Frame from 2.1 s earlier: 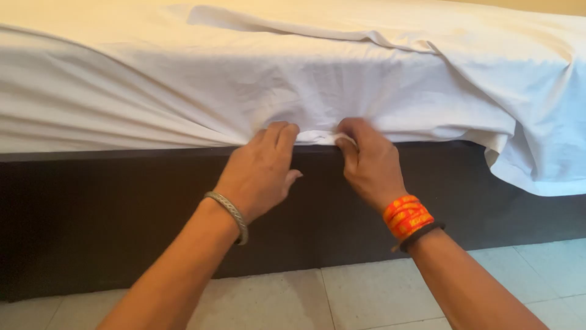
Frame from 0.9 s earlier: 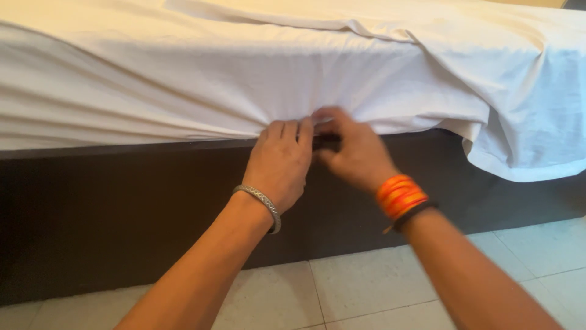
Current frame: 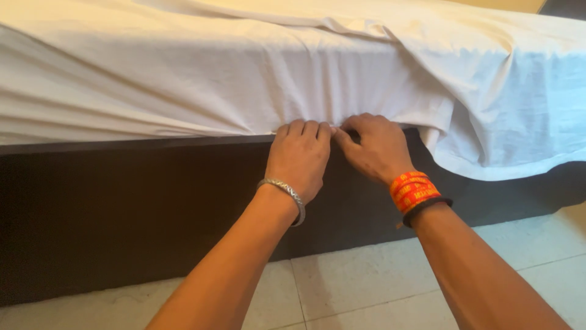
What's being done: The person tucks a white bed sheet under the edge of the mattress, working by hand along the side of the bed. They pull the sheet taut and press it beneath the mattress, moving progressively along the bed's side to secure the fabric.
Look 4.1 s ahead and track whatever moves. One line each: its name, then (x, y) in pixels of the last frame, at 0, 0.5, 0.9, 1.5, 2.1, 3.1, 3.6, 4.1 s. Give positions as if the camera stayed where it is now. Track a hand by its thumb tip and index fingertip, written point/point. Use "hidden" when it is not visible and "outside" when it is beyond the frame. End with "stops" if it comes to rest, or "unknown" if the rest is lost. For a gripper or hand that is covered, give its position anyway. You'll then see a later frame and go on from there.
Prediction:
white bed sheet: (293, 69) (298, 70) (302, 77) (303, 83) (317, 79) (337, 75) (335, 72) (348, 68)
left hand: (315, 166)/(325, 129) (317, 149)/(318, 133) (319, 156)/(318, 139) (337, 168)/(321, 131) (341, 157)/(330, 142) (343, 156)/(326, 138) (339, 148)/(314, 141) (337, 154)/(328, 145)
right hand: (335, 131)/(344, 133) (358, 162)/(370, 126) (348, 169)/(364, 130) (343, 150)/(359, 134) (341, 113)/(358, 151) (353, 129)/(367, 123) (391, 125)/(396, 136) (396, 126)/(396, 130)

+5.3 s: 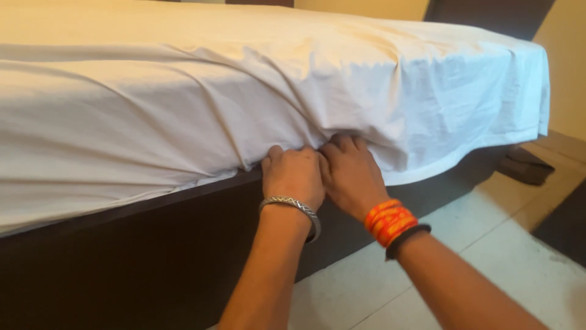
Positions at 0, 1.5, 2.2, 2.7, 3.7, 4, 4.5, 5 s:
white bed sheet: (270, 92) (321, 86) (311, 87) (311, 83) (312, 85) (311, 87) (314, 90) (317, 95)
left hand: (311, 166)/(310, 162) (339, 188)/(306, 163) (347, 176)/(339, 154) (334, 173)/(327, 161) (361, 154)/(352, 151) (358, 167)/(353, 152) (359, 167)/(351, 155) (360, 162)/(353, 158)
right hand: (320, 158)/(321, 154) (361, 145)/(361, 155) (344, 146)/(344, 155) (373, 151)/(376, 142) (382, 149)/(385, 141) (374, 154)/(375, 150) (360, 149)/(359, 143) (370, 149)/(386, 133)

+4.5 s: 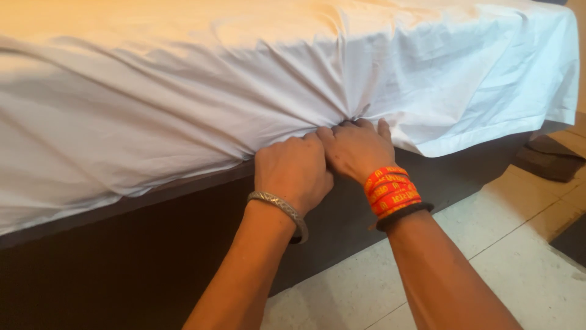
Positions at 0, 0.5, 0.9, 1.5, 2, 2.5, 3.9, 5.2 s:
white bed sheet: (270, 75) (268, 81) (269, 78) (271, 66) (264, 67) (252, 76) (279, 70) (322, 64)
left hand: (320, 168)/(312, 153) (319, 162)/(315, 156) (328, 168)/(314, 154) (335, 158)/(311, 162) (331, 163)/(313, 154) (332, 185)/(310, 164) (324, 166)/(314, 151) (401, 165)/(370, 144)
right hand: (328, 146)/(330, 139) (330, 147)/(352, 128) (347, 141)/(354, 133) (346, 134)/(347, 137) (363, 151)/(392, 116) (378, 164)/(386, 126) (396, 149)/(401, 128) (402, 138)/(387, 122)

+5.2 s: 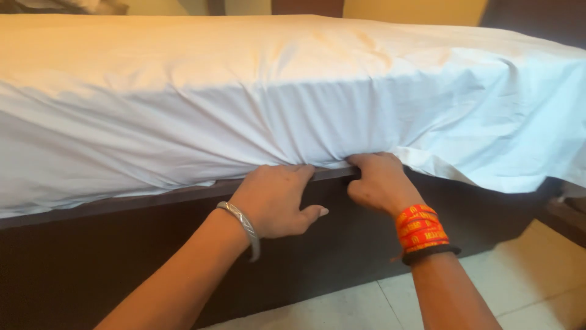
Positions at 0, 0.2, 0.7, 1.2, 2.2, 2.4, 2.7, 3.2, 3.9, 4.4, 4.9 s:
white bed sheet: (270, 105) (295, 108) (328, 107) (325, 103) (346, 102) (356, 106) (356, 104) (347, 104) (332, 106) (342, 102) (290, 99)
left hand: (326, 209)/(307, 185) (341, 201)/(324, 182) (393, 204)/(376, 174) (399, 202)/(382, 182) (420, 179)/(419, 166) (440, 185)/(433, 172) (440, 193)/(436, 171) (440, 182)/(438, 170) (457, 214)/(451, 167) (402, 203)/(377, 184) (284, 121)/(234, 137)
right hand: (359, 180)/(350, 162) (388, 179)/(378, 160) (415, 179)/(422, 169) (417, 191)/(420, 170) (448, 188)/(448, 153) (447, 179)/(449, 161) (443, 182)/(441, 163) (454, 187)/(456, 155) (451, 186)/(450, 161) (398, 181)/(385, 169) (288, 153)/(327, 140)

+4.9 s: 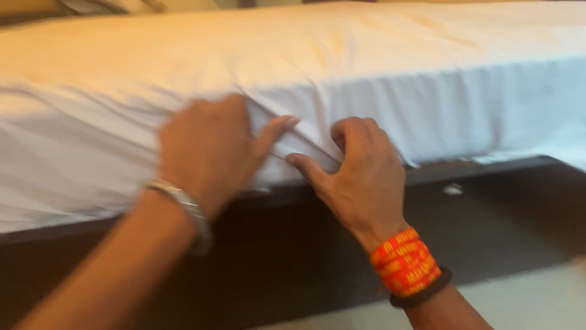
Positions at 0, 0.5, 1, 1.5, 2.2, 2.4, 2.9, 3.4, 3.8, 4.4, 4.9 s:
white bed sheet: (293, 99) (243, 108) (214, 104) (176, 108) (129, 119) (118, 118) (130, 120) (158, 110) (155, 116) (147, 119) (157, 121)
left hand: (287, 124)/(234, 143) (306, 107)/(294, 142) (349, 98)/(341, 131) (154, 108)/(128, 161) (86, 177)/(68, 165) (69, 172)/(48, 180) (67, 163)/(53, 174) (125, 194)/(108, 181) (162, 156)/(119, 142) (169, 197)/(150, 200) (201, 249)/(187, 220)
right hand: (294, 158)/(337, 142) (325, 135)/(339, 149) (341, 136)/(350, 148) (361, 128)/(373, 133) (265, 173)/(263, 165) (268, 177)/(261, 170) (252, 182)/(256, 180) (295, 159)/(304, 145) (346, 134)/(364, 129) (326, 189)/(334, 188) (234, 244)/(239, 207)

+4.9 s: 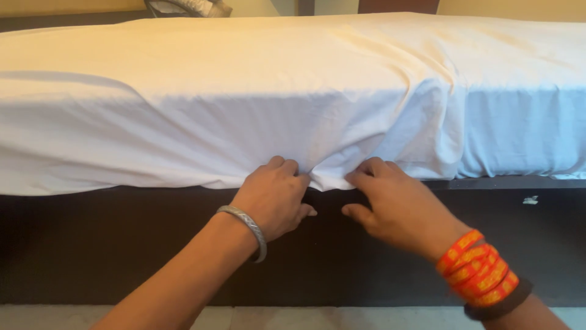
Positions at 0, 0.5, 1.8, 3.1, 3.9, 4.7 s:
white bed sheet: (293, 101) (310, 99) (305, 97) (286, 95) (290, 97) (264, 97)
left hand: (311, 215)/(297, 189) (317, 220)/(314, 183) (330, 213)/(316, 188) (218, 74)/(202, 112) (206, 104)/(209, 142) (71, 101)/(87, 119)
right hand: (346, 211)/(347, 181) (339, 223)/(343, 174) (339, 229)/(338, 175) (374, 108)/(393, 129) (383, 142)/(395, 170) (312, 121)/(329, 136)

